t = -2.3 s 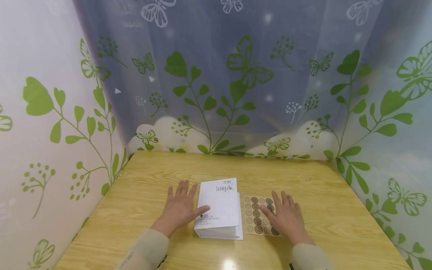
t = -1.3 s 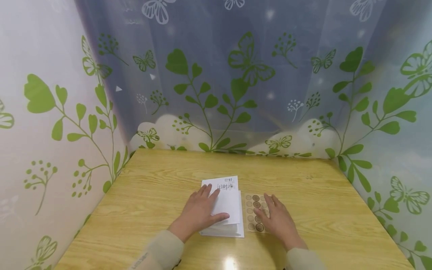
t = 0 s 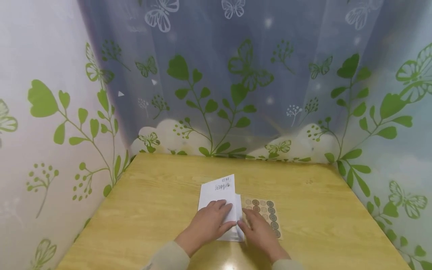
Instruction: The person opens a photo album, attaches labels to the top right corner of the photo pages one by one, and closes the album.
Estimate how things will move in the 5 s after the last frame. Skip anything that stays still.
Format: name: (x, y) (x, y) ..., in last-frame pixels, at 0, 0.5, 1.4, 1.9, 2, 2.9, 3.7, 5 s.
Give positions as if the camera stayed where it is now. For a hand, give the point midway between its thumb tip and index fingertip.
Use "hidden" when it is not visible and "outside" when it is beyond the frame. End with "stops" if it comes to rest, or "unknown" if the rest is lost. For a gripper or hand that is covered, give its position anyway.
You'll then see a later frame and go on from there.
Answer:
white photo album: (220, 208) (218, 210) (217, 210) (212, 209) (210, 209) (203, 208) (197, 210) (196, 211)
left hand: (233, 209) (222, 202) (205, 194) (187, 190) (182, 190) (159, 201) (154, 213) (203, 206)
right hand: (239, 210) (231, 212) stops

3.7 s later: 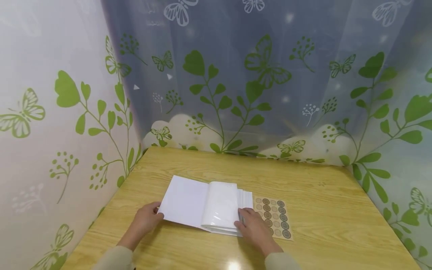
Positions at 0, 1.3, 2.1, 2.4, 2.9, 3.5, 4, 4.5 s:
left hand: (165, 206) (214, 202) (225, 211) (226, 212) (225, 214) (223, 214) stops

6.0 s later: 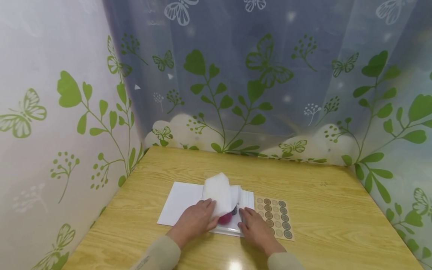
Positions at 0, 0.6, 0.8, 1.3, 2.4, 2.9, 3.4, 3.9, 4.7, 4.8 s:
white photo album: (207, 206) (207, 207) (207, 207) (209, 207) (224, 210) (231, 213) (233, 216) stops
sheet of round brown stickers: (274, 218) (274, 218) (274, 218) (274, 218) (289, 221) (299, 224) stops
left hand: (216, 206) (204, 200) (200, 196) (182, 196) (188, 214) (195, 219) (197, 220) (193, 219) (217, 200) (223, 199)

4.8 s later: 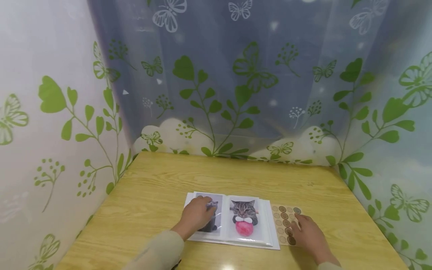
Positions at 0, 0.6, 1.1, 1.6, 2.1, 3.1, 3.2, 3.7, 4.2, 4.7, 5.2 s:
sheet of round brown stickers: (289, 225) (289, 225) (289, 226) (290, 226) (289, 225) (291, 220) (291, 218) (287, 209) (278, 202) (266, 205) (257, 202)
left hand: (214, 202) (258, 208) (274, 215) (278, 216) (278, 221) (283, 212) (282, 210) (273, 194) (256, 182) (243, 192) (234, 192)
right hand: (289, 214) (297, 215) (300, 216) (301, 218) (301, 220) (297, 210) (297, 207) (293, 194) (286, 187) (277, 187) (275, 185)

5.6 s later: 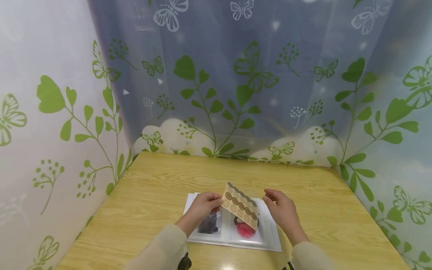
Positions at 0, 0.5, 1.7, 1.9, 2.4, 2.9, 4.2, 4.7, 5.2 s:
sheet of round brown stickers: (240, 205) (236, 198) (238, 202) (238, 202) (239, 204) (239, 204) (239, 201) (233, 196) (231, 187)
round brown sticker label: hidden hidden (228, 210) (228, 210) (229, 211) (230, 211) (235, 208) (244, 204) (244, 207)
left hand: (223, 197) (224, 201) (225, 207) (226, 208) (227, 210) (228, 210) (226, 206) (219, 196) (217, 185)
right hand: (262, 190) (235, 203) (226, 209) (226, 210) (228, 210) (230, 210) (236, 203) (244, 200) (246, 204)

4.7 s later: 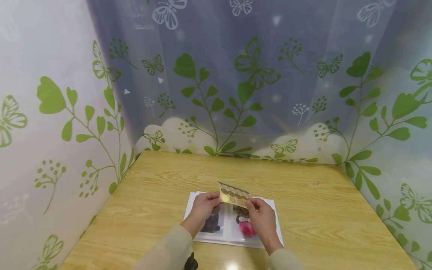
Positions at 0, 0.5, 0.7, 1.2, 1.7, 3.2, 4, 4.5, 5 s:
sheet of round brown stickers: (235, 195) (233, 186) (231, 182) (227, 179) stops
round brown sticker label: (246, 203) (246, 206) (246, 207) (246, 208) (244, 206) (231, 197) (227, 194) (226, 194) (222, 197)
left hand: (221, 195) (218, 183) (216, 180) (211, 179) (212, 182) unknown
right hand: (245, 198) (248, 202) (248, 203) (248, 204) (246, 202) (233, 193) (227, 190) (227, 190) (223, 195)

